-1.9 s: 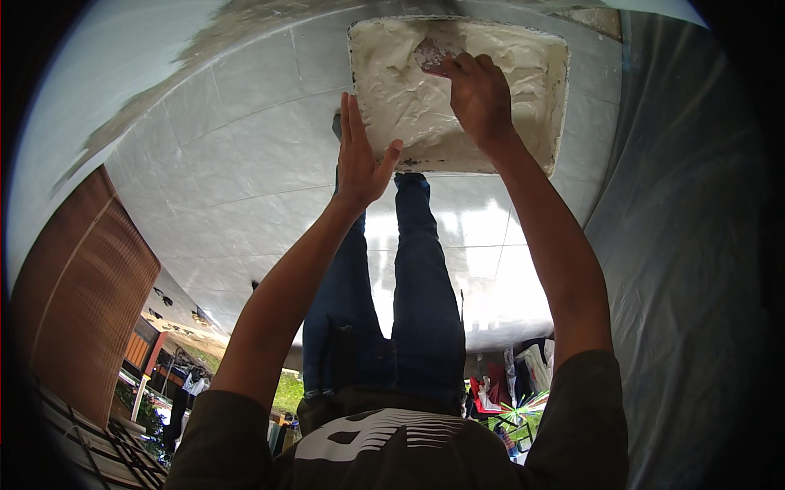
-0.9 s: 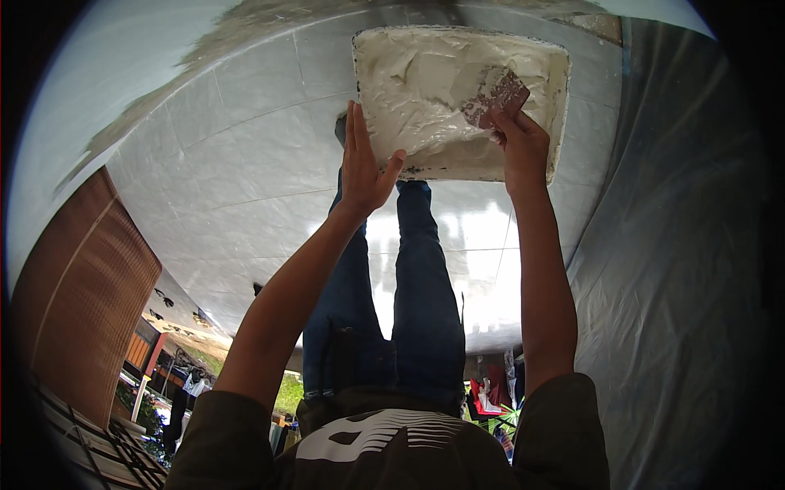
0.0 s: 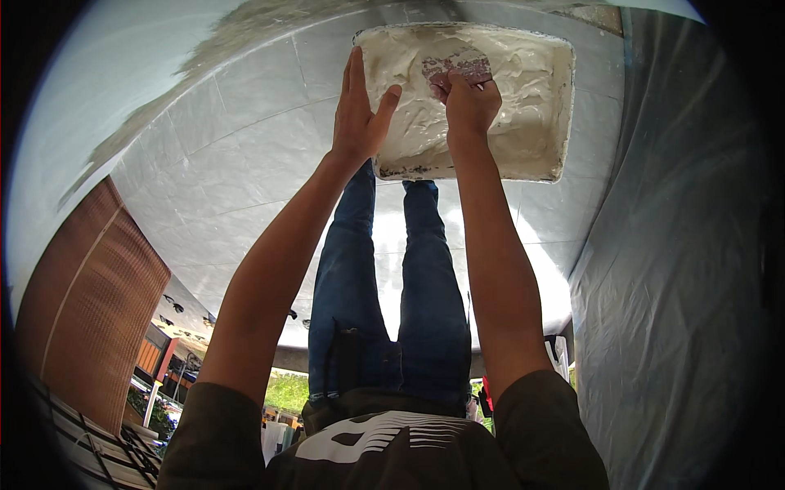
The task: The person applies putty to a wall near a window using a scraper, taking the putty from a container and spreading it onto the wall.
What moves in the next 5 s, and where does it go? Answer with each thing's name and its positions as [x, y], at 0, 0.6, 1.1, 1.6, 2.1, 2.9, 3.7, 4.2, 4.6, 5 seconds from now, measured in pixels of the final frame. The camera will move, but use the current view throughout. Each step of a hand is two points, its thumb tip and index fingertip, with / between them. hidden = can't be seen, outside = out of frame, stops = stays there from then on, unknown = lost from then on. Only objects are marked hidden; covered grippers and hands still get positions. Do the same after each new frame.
red putty scraper: [456, 70] [440, 61] [451, 65] [485, 79] [514, 114] hidden hidden hidden hidden hidden
right hand: [450, 70]/[459, 68] [433, 63]/[438, 61] [445, 66]/[454, 64] [479, 85]/[489, 79] [512, 134]/[515, 113] unknown

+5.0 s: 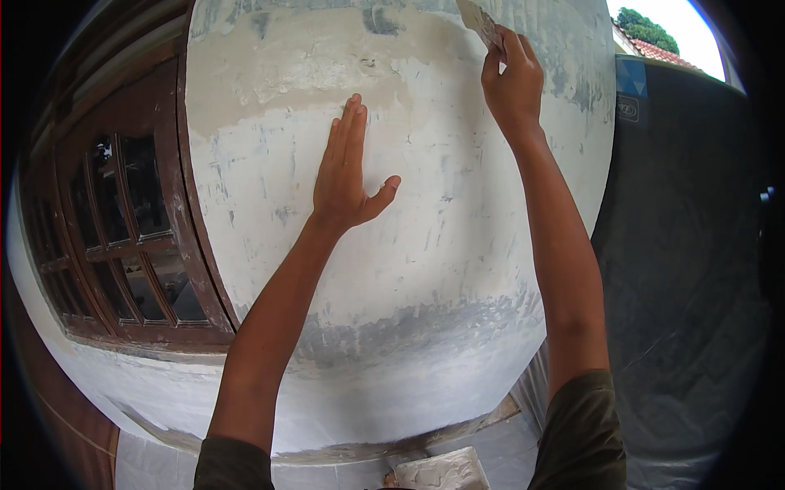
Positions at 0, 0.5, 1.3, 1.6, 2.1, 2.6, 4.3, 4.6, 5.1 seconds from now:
red putty scraper: [481, 24] [445, 40] [476, 24] [454, 60] [464, 88] [468, 53] [379, 84] [439, 59] [398, 26]
right hand: [491, 49]/[490, 33] [462, 71]/[448, 47] [492, 43]/[484, 28] [471, 88]/[459, 66] [478, 94]/[468, 95] [468, 62]/[463, 59] [404, 109]/[387, 87] [452, 85]/[450, 78] [412, 57]/[400, 30]

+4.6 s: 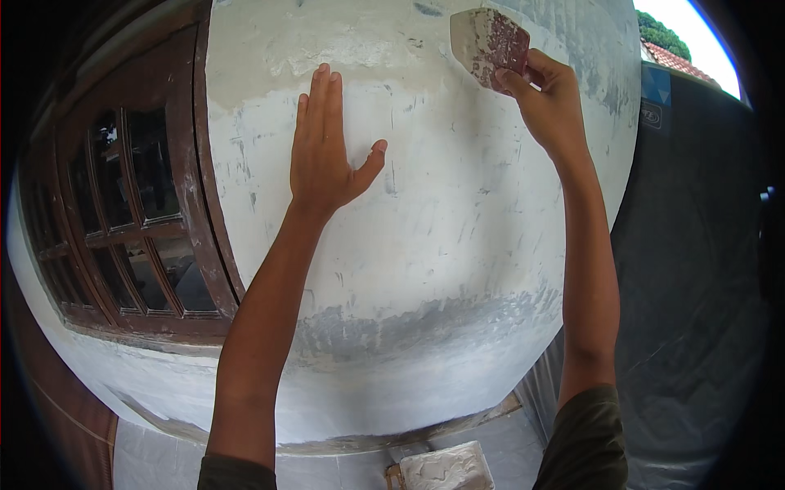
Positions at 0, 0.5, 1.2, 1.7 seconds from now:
red putty scraper: [491, 49] [448, 9] [421, 50] [439, 89]
right hand: [503, 77]/[499, 70] [460, 43]/[450, 14] [437, 80]/[427, 61] [470, 117]/[456, 94]

